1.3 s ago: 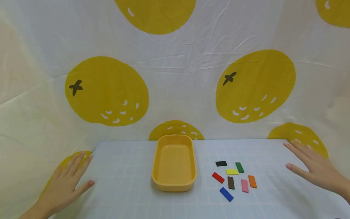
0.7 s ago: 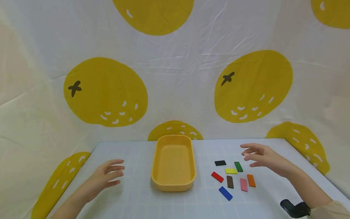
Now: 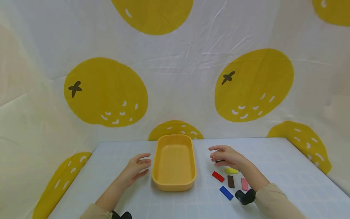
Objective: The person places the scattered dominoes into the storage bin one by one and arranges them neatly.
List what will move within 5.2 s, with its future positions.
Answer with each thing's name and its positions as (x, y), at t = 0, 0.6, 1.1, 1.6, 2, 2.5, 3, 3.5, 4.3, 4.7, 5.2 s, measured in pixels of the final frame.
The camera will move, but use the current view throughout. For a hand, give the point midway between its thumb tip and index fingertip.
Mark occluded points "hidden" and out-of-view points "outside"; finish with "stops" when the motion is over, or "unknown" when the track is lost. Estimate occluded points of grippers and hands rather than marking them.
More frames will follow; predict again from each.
yellow plastic storage bin: (174, 163) (174, 163) (174, 163) (174, 163) (175, 164) (176, 169) (177, 174) (180, 179) (182, 183) stops
left hand: (149, 161) (153, 158) (155, 156) (155, 155) (155, 156) (156, 160) (156, 166) (158, 170) (160, 176) stops
right hand: (210, 153) (195, 154) (192, 152) (192, 152) (192, 153) (194, 157) (196, 162) (199, 166) (202, 171) stops

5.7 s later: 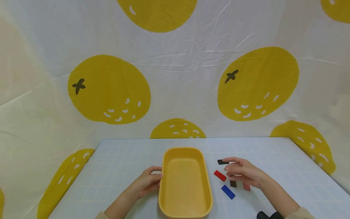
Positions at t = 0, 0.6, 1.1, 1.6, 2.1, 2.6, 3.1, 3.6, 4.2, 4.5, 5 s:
orange domino: (254, 180) (254, 180) (254, 180) (254, 180) (254, 178) (255, 174) (245, 168) (233, 162) (217, 160) (212, 160) (204, 157)
right hand: (225, 166) (247, 164) (256, 170) (258, 178) (254, 181) (255, 177) (246, 171) (233, 165) (216, 163) (211, 163) (202, 160)

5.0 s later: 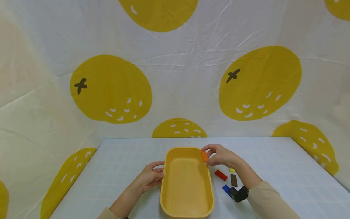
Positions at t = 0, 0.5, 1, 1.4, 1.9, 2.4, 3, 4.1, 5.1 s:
orange domino: (205, 156) (195, 154) (188, 153) (182, 153) (178, 157) (175, 161) (175, 168) stops
right hand: (203, 159) (194, 157) (186, 155) (180, 156) (175, 161) (173, 165) (175, 166) (198, 148) (226, 161)

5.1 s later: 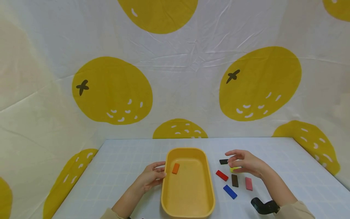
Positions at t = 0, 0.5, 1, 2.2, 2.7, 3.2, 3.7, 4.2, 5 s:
pink domino: (249, 184) (249, 184) (249, 184) (248, 183) (245, 177) (234, 168) (221, 163) (213, 159) (202, 155)
right hand: (226, 161) (240, 165) (250, 171) (248, 187) (245, 179) (232, 170) (221, 164) (211, 161) (200, 157)

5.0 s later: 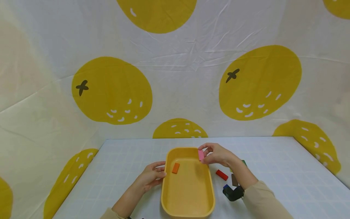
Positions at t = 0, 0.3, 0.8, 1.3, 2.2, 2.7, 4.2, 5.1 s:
pink domino: (201, 155) (197, 154) (188, 153) (182, 158) (181, 164) stops
right hand: (200, 157) (196, 156) (187, 156) (180, 160) (179, 167) (180, 167) (228, 153) (247, 166)

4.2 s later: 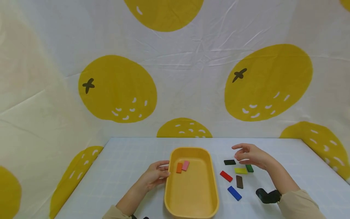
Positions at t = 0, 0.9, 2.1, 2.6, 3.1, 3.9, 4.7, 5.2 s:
green domino: (249, 168) (249, 168) (246, 160) (237, 151) (223, 146) (202, 147) (184, 161) (178, 173)
right hand: (233, 154) (253, 168) (247, 163) (237, 154) (221, 149) (201, 150) (183, 164) (178, 177)

